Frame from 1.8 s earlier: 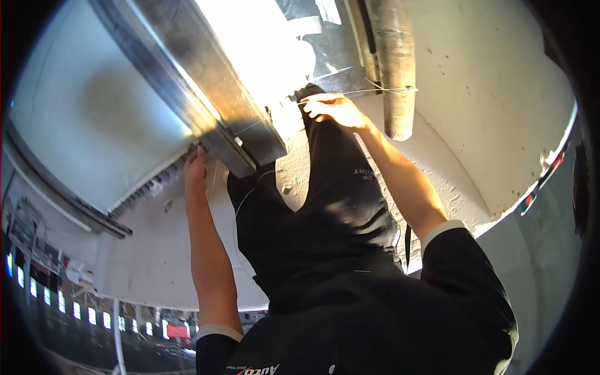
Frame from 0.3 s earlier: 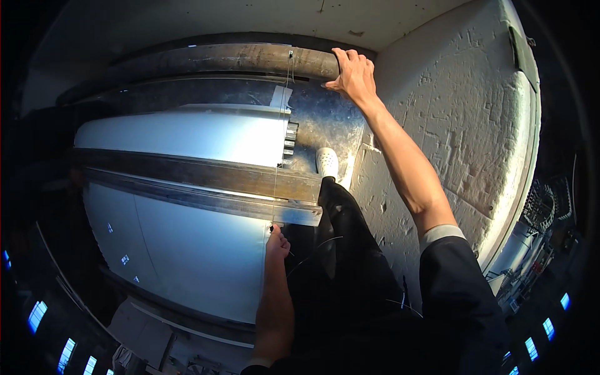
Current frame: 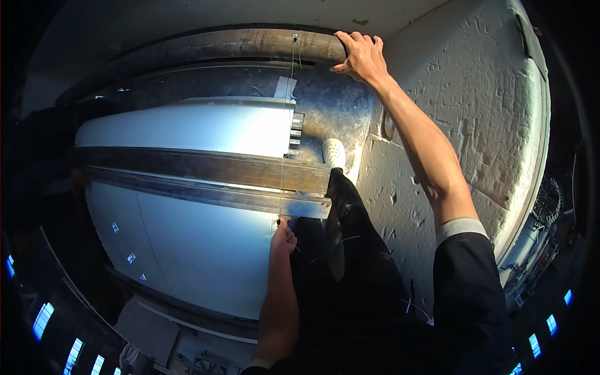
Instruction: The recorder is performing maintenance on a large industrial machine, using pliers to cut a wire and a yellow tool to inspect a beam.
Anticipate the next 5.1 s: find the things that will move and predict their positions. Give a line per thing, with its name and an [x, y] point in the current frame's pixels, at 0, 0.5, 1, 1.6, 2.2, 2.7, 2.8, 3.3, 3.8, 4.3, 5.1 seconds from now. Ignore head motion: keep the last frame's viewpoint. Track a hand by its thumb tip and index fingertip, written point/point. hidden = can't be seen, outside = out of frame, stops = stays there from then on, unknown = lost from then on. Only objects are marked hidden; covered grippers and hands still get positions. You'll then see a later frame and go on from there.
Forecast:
thin metal wire: [285, 145] [290, 141] [285, 144] [288, 140] [289, 142] [287, 140] [287, 140] [290, 149] [294, 162] [292, 163] [287, 164]
left hand: [281, 216]/[283, 225] [282, 215]/[285, 224] [281, 218]/[282, 226] [282, 220]/[284, 229] [284, 220]/[285, 230] [282, 221]/[283, 230] [282, 221]/[283, 229] [284, 227]/[288, 230] [288, 224]/[292, 226] [294, 223]/[292, 229] [283, 211]/[291, 214]
right hand: [336, 68]/[338, 33] [312, 83]/[336, 64] [297, 59]/[292, 68] [291, 97]/[292, 91] [311, 52]/[314, 27] [302, 64]/[307, 39] [302, 61]/[308, 36] [306, 68]/[316, 25] [291, 235]/[290, 236] [302, 230]/[302, 230] [301, 203]/[305, 196]

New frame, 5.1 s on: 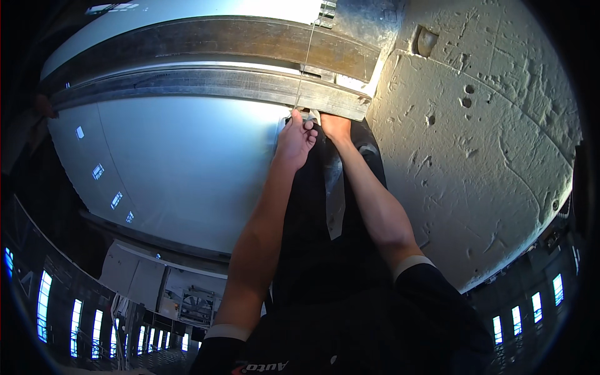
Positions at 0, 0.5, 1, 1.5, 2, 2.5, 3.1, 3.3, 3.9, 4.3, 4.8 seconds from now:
thin metal wire: [308, 49] [315, 50] [316, 49] [315, 48] [316, 46] [329, 35] [333, 32] [333, 33] [321, 39] [319, 44] [316, 48]
left hand: [296, 111]/[306, 116] [298, 107]/[302, 116] [299, 112]/[311, 116] [297, 115]/[303, 123] [297, 110]/[306, 118] [305, 112]/[312, 119] [312, 112]/[317, 118] [308, 112]/[313, 117] [286, 109]/[279, 106] [296, 110]/[289, 113] [295, 121]/[290, 118]
right hand: [318, 106]/[322, 99] [317, 121]/[313, 117] [297, 121]/[297, 120] [308, 129]/[303, 124] [306, 123]/[298, 119] [311, 114]/[307, 110] [308, 105]/[304, 108] [302, 104]/[303, 106] [298, 101]/[298, 108] [295, 106]/[298, 106] [292, 106]/[301, 108]

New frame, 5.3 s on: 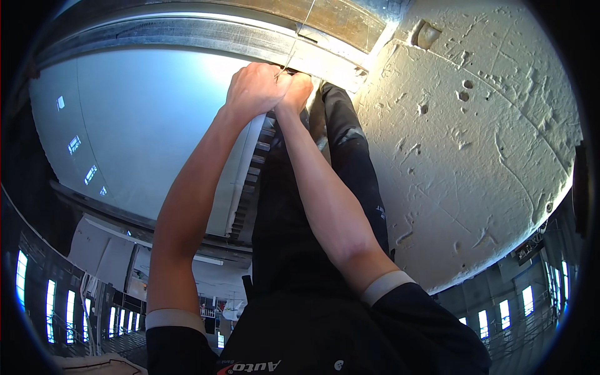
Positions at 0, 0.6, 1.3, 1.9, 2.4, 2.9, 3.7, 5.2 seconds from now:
thin metal wire: [307, 17] [296, 32] [289, 42] [287, 49] [295, 44] [278, 47] [281, 47] [286, 55]
left hand: [284, 75]/[275, 80] [280, 72]/[277, 73] [278, 73]/[276, 75] [295, 99]/[292, 105] [302, 83]/[309, 91] [285, 86]/[292, 91] [283, 84]/[289, 95] [276, 76]/[288, 88]
right hand: [280, 69]/[286, 80] [287, 75]/[282, 72] [294, 60]/[276, 67] [286, 71]/[281, 74] [296, 70]/[293, 76] [291, 64]/[285, 66] [297, 73]/[290, 80] [286, 72]/[278, 71]

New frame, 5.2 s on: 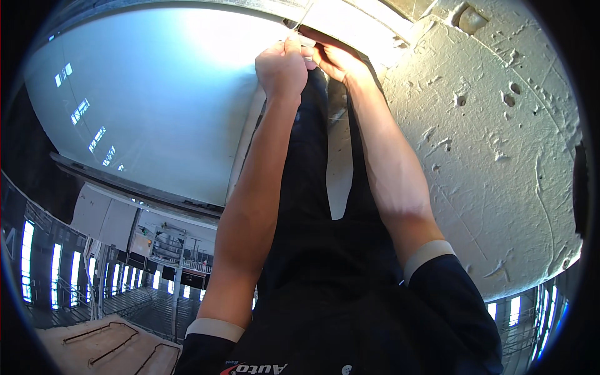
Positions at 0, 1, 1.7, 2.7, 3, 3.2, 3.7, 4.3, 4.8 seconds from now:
thin metal wire: [307, 11] outside outside outside outside outside outside outside outside
left hand: [292, 36]/[306, 51] [291, 34]/[301, 44] [298, 37]/[310, 57] [295, 27]/[289, 23] [294, 27]/[289, 26] [293, 33]/[287, 34] [296, 23]/[290, 29] [296, 28]/[296, 41] [298, 27]/[292, 44]

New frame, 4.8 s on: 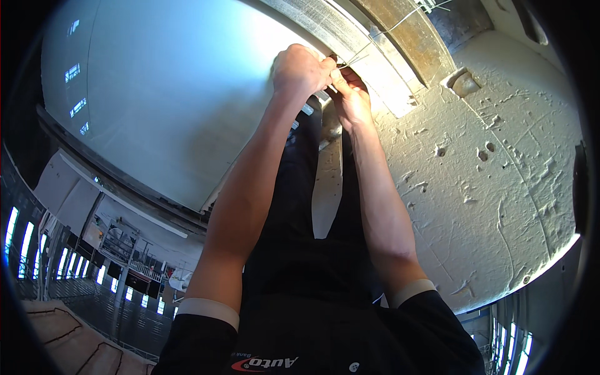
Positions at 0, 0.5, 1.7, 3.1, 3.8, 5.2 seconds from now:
thin metal wire: [398, 22] [401, 24] [406, 17] [421, 3] [421, 3] [355, 30]
red-handled pliers: hidden hidden hidden hidden [471, 156] [360, 100]
left hand: [332, 62]/[321, 75] [322, 67]/[300, 54] [329, 72]/[310, 51] [325, 102]/[311, 79] [336, 102]/[332, 74] [330, 91]/[334, 72]
right hand: [335, 71]/[331, 64] [336, 71]/[330, 65] [340, 74]/[342, 75] unknown

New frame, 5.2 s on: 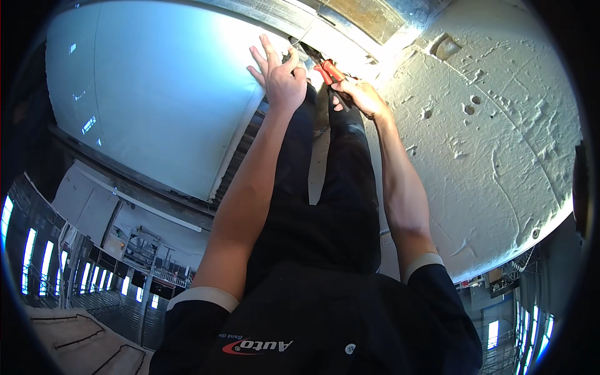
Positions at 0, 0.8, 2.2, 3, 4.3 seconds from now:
thin metal wire: [317, 13] [323, 11] outside outside outside
red-handled pliers: [329, 72] [323, 76] [313, 82] [317, 76] [330, 74]
left hand: [298, 68]/[299, 51] [303, 58]/[298, 47] [297, 54]/[297, 53] stops
right hand: [336, 84]/[333, 90] [325, 88]/[325, 95] [311, 103]/[325, 121] [317, 94]/[327, 108] [336, 98]/[350, 97]

